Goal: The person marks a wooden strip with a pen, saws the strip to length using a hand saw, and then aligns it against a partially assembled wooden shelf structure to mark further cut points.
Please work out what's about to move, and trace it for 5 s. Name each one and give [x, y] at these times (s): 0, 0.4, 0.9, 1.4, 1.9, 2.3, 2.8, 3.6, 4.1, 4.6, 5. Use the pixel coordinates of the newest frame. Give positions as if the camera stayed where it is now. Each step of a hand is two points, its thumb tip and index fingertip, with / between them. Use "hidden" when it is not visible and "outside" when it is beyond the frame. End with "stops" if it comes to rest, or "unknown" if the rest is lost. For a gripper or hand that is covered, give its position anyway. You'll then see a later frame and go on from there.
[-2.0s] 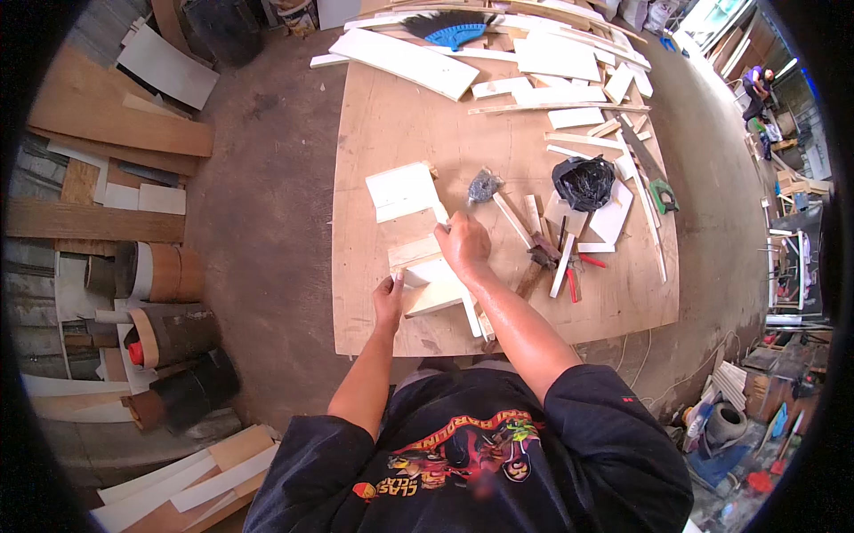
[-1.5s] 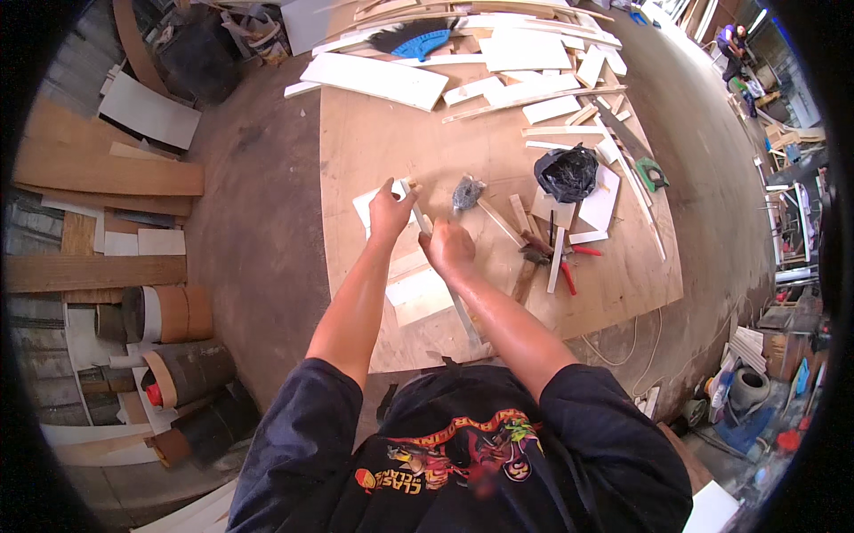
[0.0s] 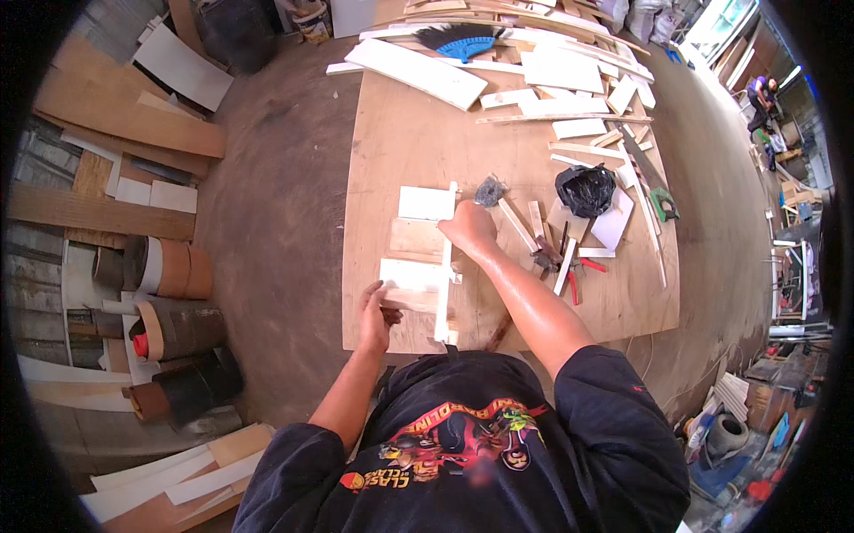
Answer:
zigzag wooden shelf structure: [422, 253] [418, 242] [435, 261] [449, 287] [432, 279] stops
long white wooden strip: [446, 264] [441, 250] [429, 249] [443, 266] [429, 250] [425, 253] [439, 244] [428, 202] [421, 213] [414, 225] [412, 234]
left hand: [387, 292]/[382, 281] [367, 257]/[366, 252] [359, 232]/[366, 241] [379, 264]/[387, 270] [378, 271]/[390, 268] [372, 274]/[391, 272] [374, 279]/[380, 280] [325, 242]/[328, 244] [341, 209]/[350, 210] [340, 210]/[345, 222] [331, 233]/[340, 238]
right hand: [445, 223]/[457, 224] [450, 212]/[457, 219] [456, 228]/[466, 236] [468, 242]/[471, 251] [455, 231]/[457, 241] [450, 237]/[452, 248] [450, 235]/[451, 246] [456, 195]/[457, 204] [457, 208]/[458, 216] [485, 215]/[486, 211] [478, 220]/[480, 223]

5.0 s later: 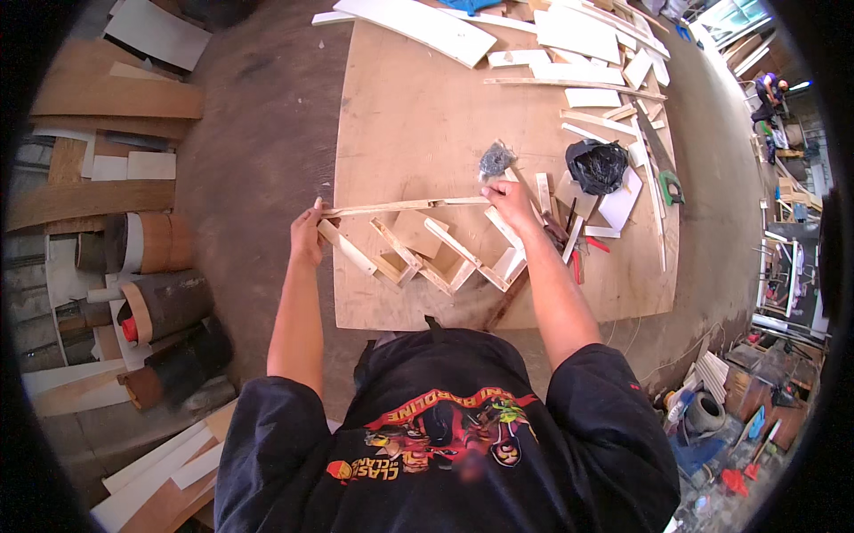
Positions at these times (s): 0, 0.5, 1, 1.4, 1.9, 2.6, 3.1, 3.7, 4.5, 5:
long white wooden strip: [408, 204] [411, 217] [413, 218] [415, 219] [417, 221] [415, 221] [408, 224] [408, 224] [410, 224] [418, 223]
left hand: [319, 203]/[329, 208] [305, 224]/[329, 221] [314, 228]/[335, 220] stops
right hand: [481, 191]/[483, 193] [484, 197]/[484, 203] [490, 196]/[485, 206] [483, 217]/[490, 203] [484, 218]/[491, 204] [481, 217]/[491, 198] [431, 234]/[437, 223] [435, 232]/[441, 218] [437, 229]/[447, 213] [506, 209]/[516, 205]

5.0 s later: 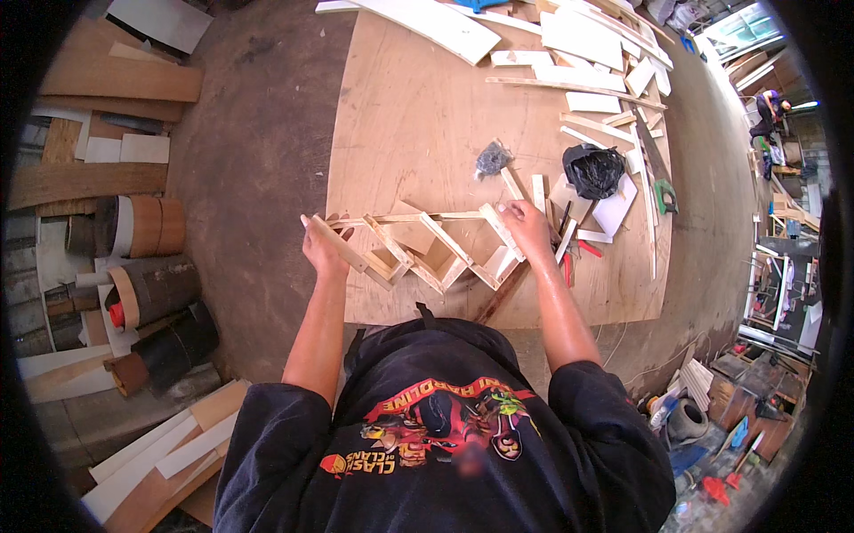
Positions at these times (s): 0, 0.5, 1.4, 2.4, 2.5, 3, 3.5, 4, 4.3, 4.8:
zigzag wooden shelf structure: [422, 253] [422, 250] [422, 248] [421, 226] [421, 224] [419, 245] [421, 232] [421, 221] stops
long white wooden strip: [411, 217] [407, 216] [405, 213] [389, 244] [389, 243] [388, 268] [400, 261] [401, 246] [404, 247] [407, 242]
left hand: [307, 219]/[323, 215] [308, 216]/[322, 215] [303, 215]/[317, 211] [292, 203]/[299, 210] [292, 203]/[299, 210] [306, 240]/[313, 245] [318, 245]/[327, 244] [323, 246]/[327, 242] [326, 250]/[329, 252] [331, 250]/[323, 246]
right hand: [501, 208]/[510, 205] [515, 219]/[511, 236] [516, 236]/[506, 241] [494, 278]/[505, 255] [494, 277]/[506, 253] [485, 293]/[503, 272] [485, 274]/[502, 257] [492, 241]/[506, 225] stops

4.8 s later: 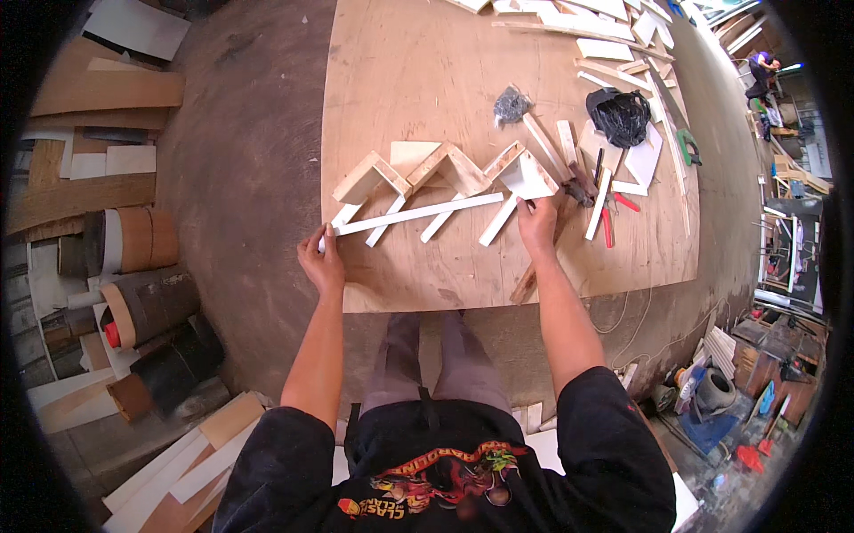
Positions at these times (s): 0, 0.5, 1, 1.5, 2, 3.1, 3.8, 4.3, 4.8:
long white wooden strip: [419, 213] [408, 209] [411, 221] [405, 224] [403, 226] stops
left hand: [330, 231]/[321, 227] [322, 229]/[317, 229] [422, 242]/[409, 229] [424, 239]/[415, 232] [424, 241]/[413, 235] [459, 242]/[459, 228] [459, 242]/[460, 228] [456, 242]/[460, 227] [446, 252]/[434, 236]
right hand: [518, 198]/[526, 189] [482, 206]/[482, 189] [492, 228]/[489, 216] [483, 237]/[480, 224] [485, 240]/[482, 225] stops

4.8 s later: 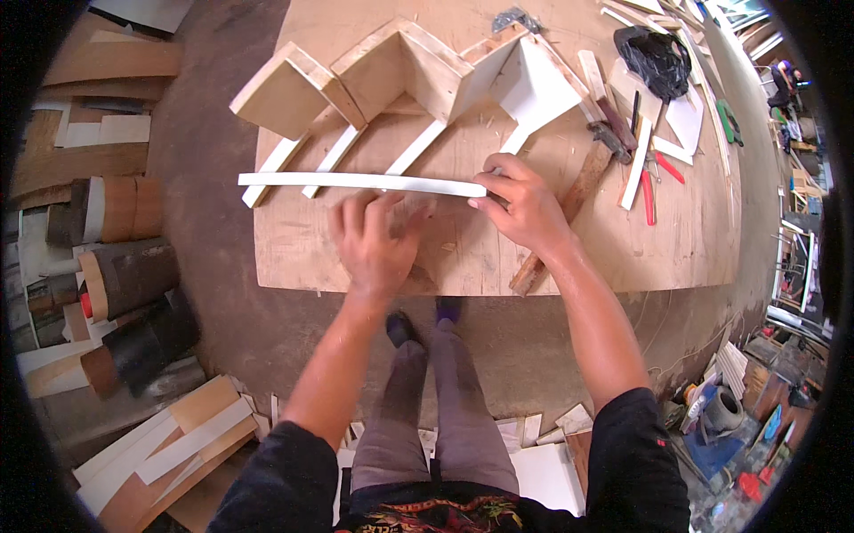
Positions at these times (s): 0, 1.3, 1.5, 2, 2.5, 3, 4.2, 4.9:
left hand: [420, 211]/[399, 184] [403, 212]/[384, 198] [403, 213]/[383, 197] [402, 215]/[382, 200] [333, 217]/[299, 202] [335, 214]/[310, 200] [248, 188]/[257, 178] [254, 185]/[264, 179]
right hand: [479, 204]/[479, 183] [485, 203]/[482, 184] [486, 203]/[480, 182] [485, 202]/[483, 184] [487, 201]/[486, 181] [489, 200]/[488, 180] [491, 189]/[490, 171] [494, 189]/[491, 169]

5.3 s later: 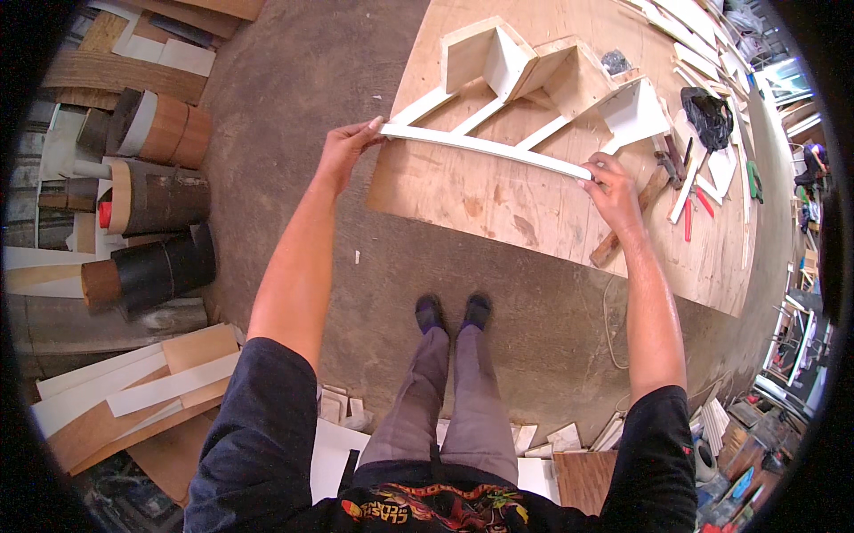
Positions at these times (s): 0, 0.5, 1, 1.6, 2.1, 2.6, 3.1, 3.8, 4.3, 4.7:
long white wooden strip: [490, 147] [485, 145] [485, 147] [484, 148] [488, 148] [491, 152] [485, 154] [487, 158] [481, 162] [477, 159]
left hand: [377, 120]/[384, 122] [392, 139]/[383, 118] [388, 139]/[377, 116] [388, 138]/[373, 117] [395, 141]/[376, 117] [417, 143]/[403, 121] [530, 139]/[518, 133] [517, 133]/[502, 131] [512, 130]/[495, 127] [507, 128]/[488, 124]
right hand: [584, 182]/[584, 166] [582, 184]/[582, 168] [580, 188]/[580, 170] [579, 188]/[578, 169] [581, 189]/[581, 168] [580, 187]/[578, 169] [573, 190]/[572, 172] [568, 194]/[569, 174] [585, 191]/[591, 174] [661, 172]/[667, 168]

